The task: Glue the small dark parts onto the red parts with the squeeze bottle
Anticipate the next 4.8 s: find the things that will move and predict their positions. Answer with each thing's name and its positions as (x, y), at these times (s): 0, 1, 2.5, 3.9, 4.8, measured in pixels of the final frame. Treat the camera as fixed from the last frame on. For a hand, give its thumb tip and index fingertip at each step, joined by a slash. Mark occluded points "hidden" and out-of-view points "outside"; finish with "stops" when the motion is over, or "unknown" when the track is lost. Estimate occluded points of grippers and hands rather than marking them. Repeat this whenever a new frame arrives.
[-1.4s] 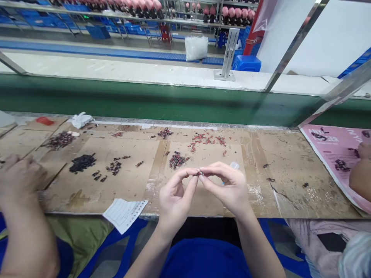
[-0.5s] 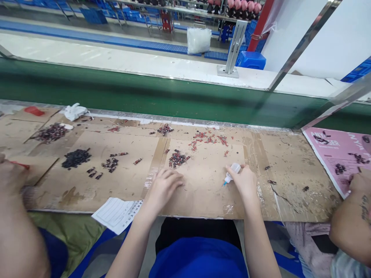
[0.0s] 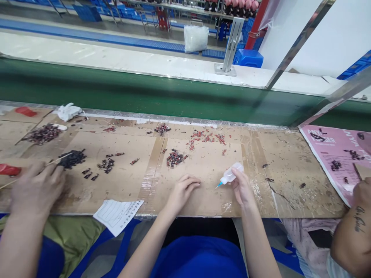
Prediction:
squeeze bottle with blue tip: (231, 175) (214, 180) (224, 177) stops
small dark part: hidden (195, 184) (195, 185) (204, 178) hidden
left hand: (196, 182)/(200, 184) (193, 185)/(194, 181) (193, 185)/(195, 186) (204, 182)/(203, 179) (182, 162)/(183, 161)
right hand: (231, 168)/(229, 172) (210, 177)/(209, 181) (234, 155)/(233, 152) (205, 179)/(204, 179) (215, 170)/(215, 165)

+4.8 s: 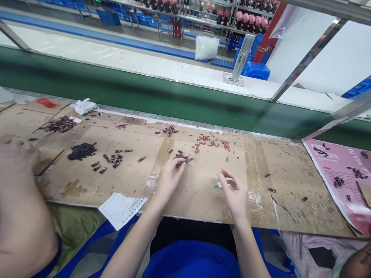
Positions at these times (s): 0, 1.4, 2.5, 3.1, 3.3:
squeeze bottle with blue tip: (223, 183) (223, 183) (223, 183) (234, 187) (231, 184)
handful of small dark parts: (114, 160) (106, 163) (112, 160) (120, 162) (158, 170)
left hand: (187, 164)/(187, 163) (132, 153)/(139, 153) (123, 151)/(121, 152) (121, 153)/(119, 162) (162, 162)/(158, 174)
right hand: (219, 175)/(219, 171) (206, 177)/(203, 183) (261, 172)/(264, 169) (225, 188)/(224, 173) (222, 184)/(220, 176)

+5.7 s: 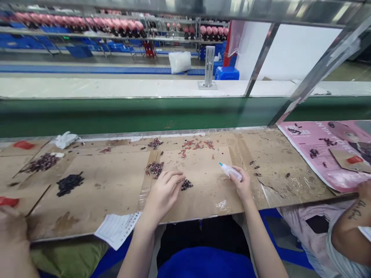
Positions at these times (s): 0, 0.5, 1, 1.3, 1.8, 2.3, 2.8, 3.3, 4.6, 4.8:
squeeze bottle with blue tip: (231, 172) (235, 172) (234, 177) (229, 171) (213, 168) (210, 169) (209, 168) (208, 168) (217, 160) (217, 160)
small dark part: hidden hidden hidden (196, 175) (196, 177) (196, 178) (196, 178) (195, 178) (189, 170) (190, 170)
small red part: hidden hidden hidden hidden hidden hidden hidden hidden (209, 157) (197, 164)
right hand: (230, 173)/(229, 169) (234, 173)/(234, 171) (233, 177)/(232, 176) (231, 169)/(229, 172) (211, 168)/(213, 173) (208, 171)/(209, 174) (209, 171)/(209, 175) (208, 172)/(208, 175) (210, 159)/(208, 159) (198, 163)/(195, 165)

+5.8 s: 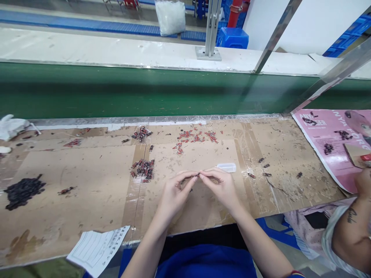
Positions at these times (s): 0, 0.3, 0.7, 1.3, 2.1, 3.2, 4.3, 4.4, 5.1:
squeeze bottle with blue tip: (226, 168) (226, 168) (226, 168) (227, 168) (217, 170) (213, 169) (225, 176) stops
small dark part: (198, 175) (200, 175) (237, 172) hidden hidden hidden hidden hidden hidden
small dark part: hidden hidden hidden hidden (194, 174) (194, 174) (191, 169) (193, 169) (199, 180)
small red part: (200, 174) (202, 175) (239, 172) hidden hidden hidden hidden hidden hidden
small red part: hidden hidden hidden hidden hidden hidden (216, 141) (217, 147) (201, 180)
left hand: (197, 178)/(199, 176) (199, 178)/(201, 176) (211, 182)/(211, 168) (184, 177)/(184, 176) (191, 175)/(194, 175) (191, 175)/(194, 176) (188, 172)/(191, 170) (189, 172)/(192, 170) (200, 182)/(202, 180)
right hand: (201, 176)/(197, 176) (203, 178)/(198, 177) (240, 174)/(238, 171) (225, 172)/(227, 166) (215, 168)/(215, 175) (214, 169)/(213, 174) (216, 142)/(216, 146) (216, 146)/(215, 149) (207, 184)/(199, 185)

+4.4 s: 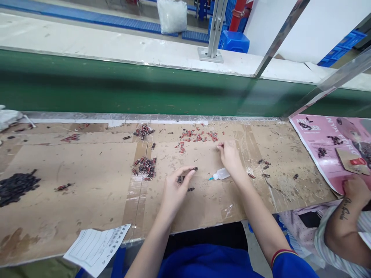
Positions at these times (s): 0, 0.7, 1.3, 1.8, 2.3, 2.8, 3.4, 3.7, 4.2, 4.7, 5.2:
squeeze bottle with blue tip: (221, 175) (221, 175) (221, 175) (221, 175) (221, 175) (221, 175) (231, 173) (222, 173) (220, 174) stops
small dark part: (195, 168) (203, 179) (205, 181) (208, 182) (209, 181) (243, 169) hidden hidden hidden hidden hidden
small red part: (218, 147) (204, 179) (208, 180) (211, 182) (212, 181) (245, 169) hidden hidden hidden hidden hidden
left hand: (192, 171)/(195, 169) (204, 181)/(205, 179) (208, 183)/(209, 182) (211, 186)/(211, 183) (211, 184)/(213, 183) (205, 179)/(207, 169) (192, 178)/(195, 178) stops
right hand: (218, 146)/(216, 149) (211, 183)/(202, 184) (212, 183)/(209, 182) (213, 183)/(211, 181) (213, 184)/(214, 178) (244, 171)/(244, 167) (228, 175)/(230, 170) (221, 171)/(218, 172) (218, 172)/(216, 177) stops

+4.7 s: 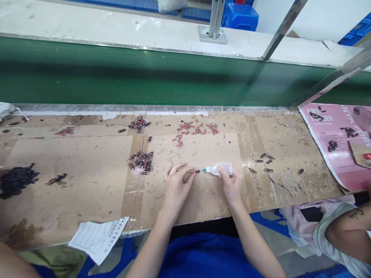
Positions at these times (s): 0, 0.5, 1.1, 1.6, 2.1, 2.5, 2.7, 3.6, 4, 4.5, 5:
squeeze bottle with blue tip: (220, 170) (219, 170) (228, 163) stops
small dark part: (197, 171) (197, 172) (179, 170) (171, 170) (187, 170) (195, 173) (197, 173) (201, 175) (204, 176) (208, 178) hidden
small red part: hidden hidden hidden (182, 139) (193, 167) (197, 171) (199, 172) (203, 174) (207, 175) (212, 178) hidden
left hand: (193, 173)/(195, 171) (193, 173)/(195, 171) (173, 172)/(179, 170) (170, 172)/(173, 169) (185, 174)/(189, 170) (194, 178)/(196, 174) (196, 177)/(198, 174) (204, 178)/(203, 175) (209, 179)/(207, 176) (214, 180)/(214, 179) (182, 172)/(186, 171)
right hand: (219, 166)/(218, 173) (218, 167)/(217, 173) (215, 149)/(224, 142) (184, 142)/(183, 144) (194, 170)/(189, 169) (199, 173)/(196, 174) (201, 173)/(197, 174) (204, 176)/(201, 176) (208, 178)/(204, 175) (215, 180)/(210, 179) (244, 166)/(248, 153)

